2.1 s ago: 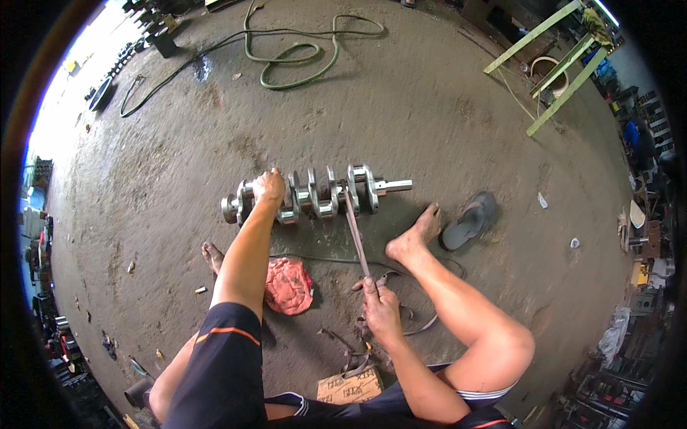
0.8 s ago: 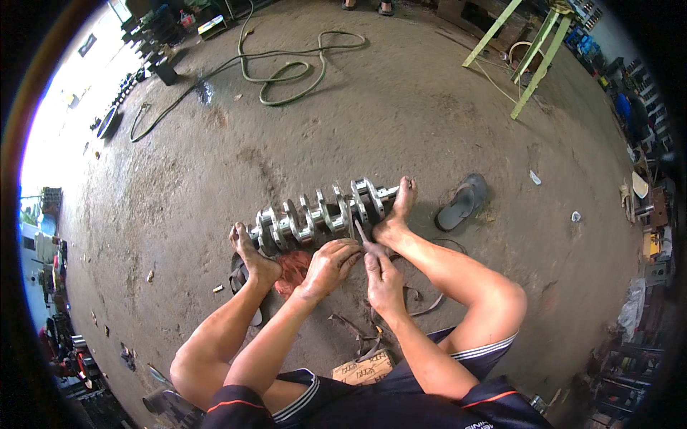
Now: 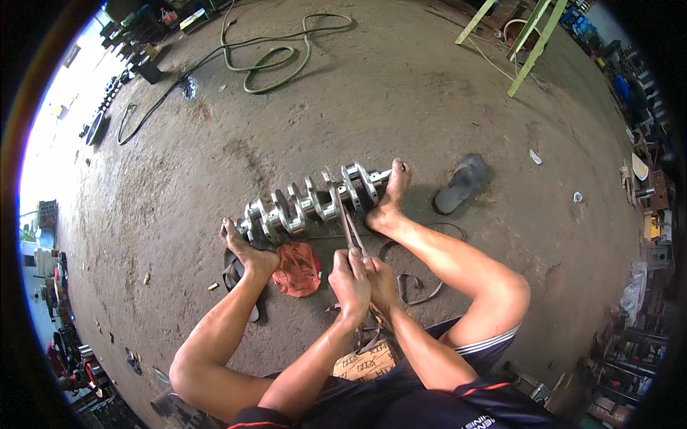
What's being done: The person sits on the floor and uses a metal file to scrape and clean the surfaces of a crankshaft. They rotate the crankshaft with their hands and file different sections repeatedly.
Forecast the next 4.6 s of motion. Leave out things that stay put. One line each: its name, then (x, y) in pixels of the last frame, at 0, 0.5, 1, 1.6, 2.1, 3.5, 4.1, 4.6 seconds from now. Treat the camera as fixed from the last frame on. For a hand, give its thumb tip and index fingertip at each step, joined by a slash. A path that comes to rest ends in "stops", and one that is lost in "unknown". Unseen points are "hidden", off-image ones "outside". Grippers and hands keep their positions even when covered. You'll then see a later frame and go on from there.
long abrasive cloth strip: (349, 227) (379, 279) (352, 223) (377, 270) (385, 285) (386, 280) (359, 224) (379, 262)
left hand: (350, 252)/(352, 259) (342, 203)/(343, 212) (362, 248)/(369, 257) (354, 217)/(355, 228) (341, 177)/(340, 188) (347, 198)/(346, 206) (378, 255)/(382, 264) (356, 218)/(357, 232)
right hand: (365, 259)/(359, 264) (400, 329)/(392, 331) (350, 231)/(348, 235) (387, 307)/(380, 300) (416, 359)/(408, 351) (407, 334)/(403, 324) (351, 239)/(356, 237) (389, 291)/(388, 287)

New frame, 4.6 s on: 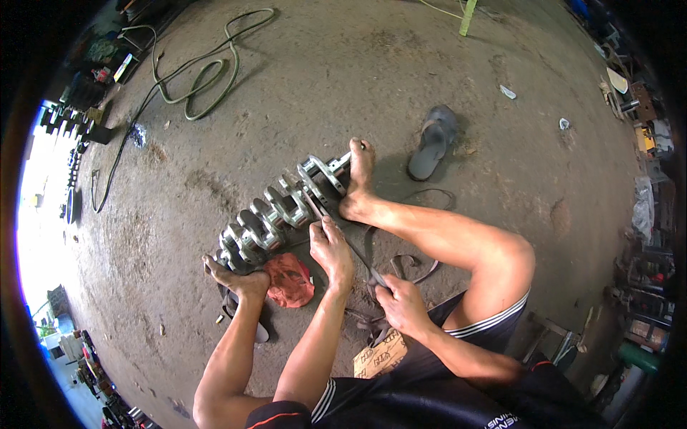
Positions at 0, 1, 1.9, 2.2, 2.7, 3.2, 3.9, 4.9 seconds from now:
long abrasive cloth strip: (360, 257) (327, 221) (384, 274) (338, 231) (321, 215) (388, 278) (326, 223) (465, 328)
left hand: (323, 219)/(330, 232) (342, 255)/(355, 262) (302, 179)/(309, 189) (263, 135)/(271, 152) (352, 228)/(352, 240) (320, 187)/(322, 192) (363, 242)/(363, 250) (417, 323)/(412, 317)
right hand: (377, 287)/(376, 282) (342, 237)/(340, 240) (430, 333)/(425, 327) (356, 257)/(364, 265) (361, 255)/(360, 250) (429, 335)/(425, 329) (340, 163)/(337, 163) (524, 340)/(519, 333)

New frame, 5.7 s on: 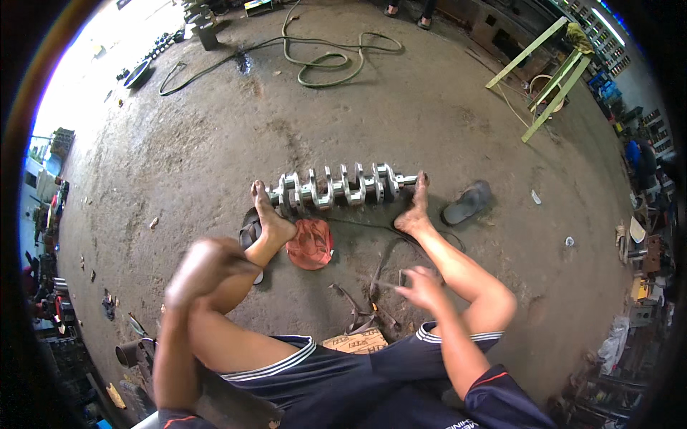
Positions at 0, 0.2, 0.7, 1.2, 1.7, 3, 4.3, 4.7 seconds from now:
long abrasive cloth strip: (381, 284) (333, 286) (376, 280) (343, 242) (339, 231) (360, 225) (371, 225) (380, 259)
left hand: (237, 259)/(227, 255) (319, 293)/(307, 283) (337, 224)/(333, 217) (349, 190)/(346, 186) (345, 195)/(343, 189) (376, 275)/(371, 260) (385, 257)/(386, 247) (372, 233)/(372, 227)
right hand: (410, 287)/(416, 273) (344, 294)/(343, 266) (368, 263)/(364, 264) (350, 222)/(348, 220) (349, 211)/(345, 209) (357, 238)/(351, 251) (368, 256)/(362, 250) (388, 292)/(383, 285)

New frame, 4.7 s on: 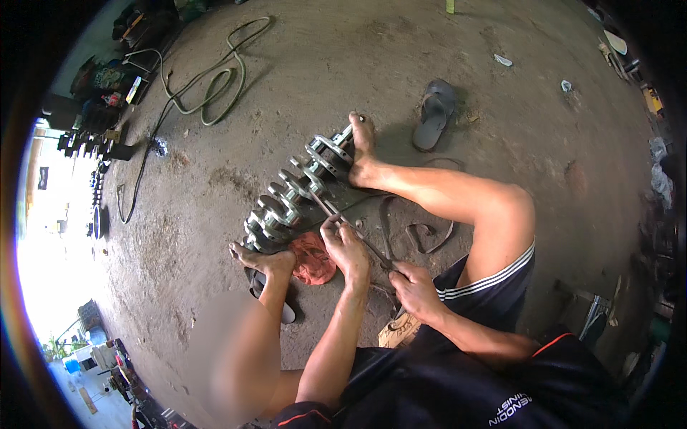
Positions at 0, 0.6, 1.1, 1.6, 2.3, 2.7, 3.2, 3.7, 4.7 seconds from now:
long abrasive cloth strip: (367, 246) (344, 226) (343, 220) (392, 258) (344, 221) (380, 244) (379, 240) (344, 219) (339, 215)
left hand: (344, 224)/(340, 218) (272, 176)/(271, 165) (348, 239)/(348, 235) (328, 205)/(328, 205) (358, 253)/(355, 250) (344, 221)/(340, 219) (277, 164)/(276, 163) (359, 248)/(356, 246) (361, 247)/(359, 245)
right hand: (393, 275)/(387, 267) (361, 258)/(365, 260) (375, 257)/(369, 251) (440, 311)/(432, 305) (372, 248)/(366, 243) (414, 283)/(405, 278) (422, 289)/(421, 288) (376, 246)/(371, 243) (351, 224)/(352, 228)

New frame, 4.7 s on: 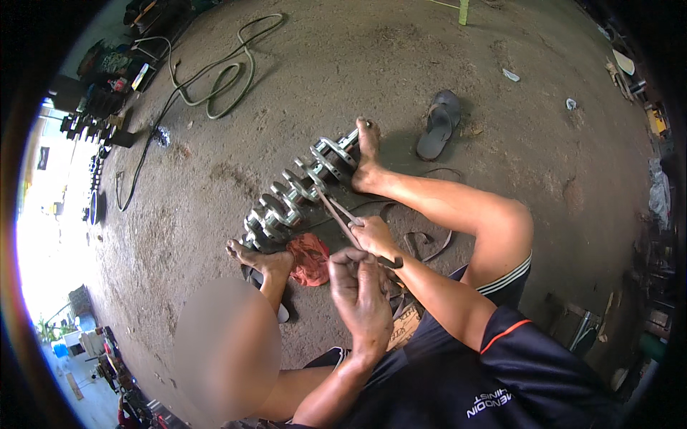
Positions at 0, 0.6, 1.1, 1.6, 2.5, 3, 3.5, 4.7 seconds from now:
long abrasive cloth strip: (341, 220) (385, 248) (357, 225) (339, 214) (328, 216) (354, 230) (348, 230) (396, 249)
left hand: (365, 254)/(363, 251) (346, 215)/(344, 215) (278, 140)/(269, 133) (366, 232)/(356, 224) (348, 247)/(335, 237) (353, 235)/(347, 231) (269, 155)/(265, 148) (308, 158)/(303, 155)
right hand: (351, 229)/(352, 232) (423, 291)/(417, 285) (394, 263)/(393, 260) (391, 261)/(387, 256) (359, 238)/(354, 235) (401, 280)/(395, 276) (392, 261)/(389, 261) (467, 308)/(460, 304)

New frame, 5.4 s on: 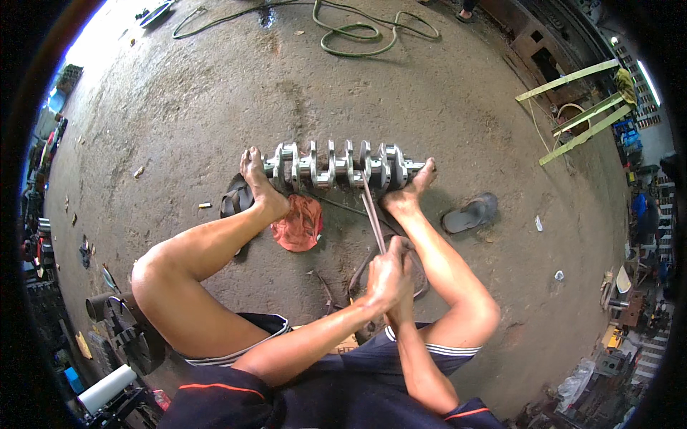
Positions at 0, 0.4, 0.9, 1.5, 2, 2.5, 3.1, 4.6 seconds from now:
long abrasive cloth strip: (374, 218) (390, 283) (372, 222) (381, 278) (363, 203) (361, 211) (360, 224) (357, 191)
left hand: (406, 255)/(405, 246) (381, 196)/(378, 192) (406, 267)/(406, 256) (372, 219)/(368, 216) (402, 232)/(403, 221) (387, 245)/(384, 234) (319, 213)/(310, 202) (281, 143)/(277, 136)
right hand: (383, 272)/(383, 269) (401, 347)/(396, 340) (377, 252)/(373, 251) (385, 332)/(383, 323) (365, 238)/(361, 236) (377, 276)/(392, 258) (357, 261)/(349, 272) (360, 245)/(348, 255)

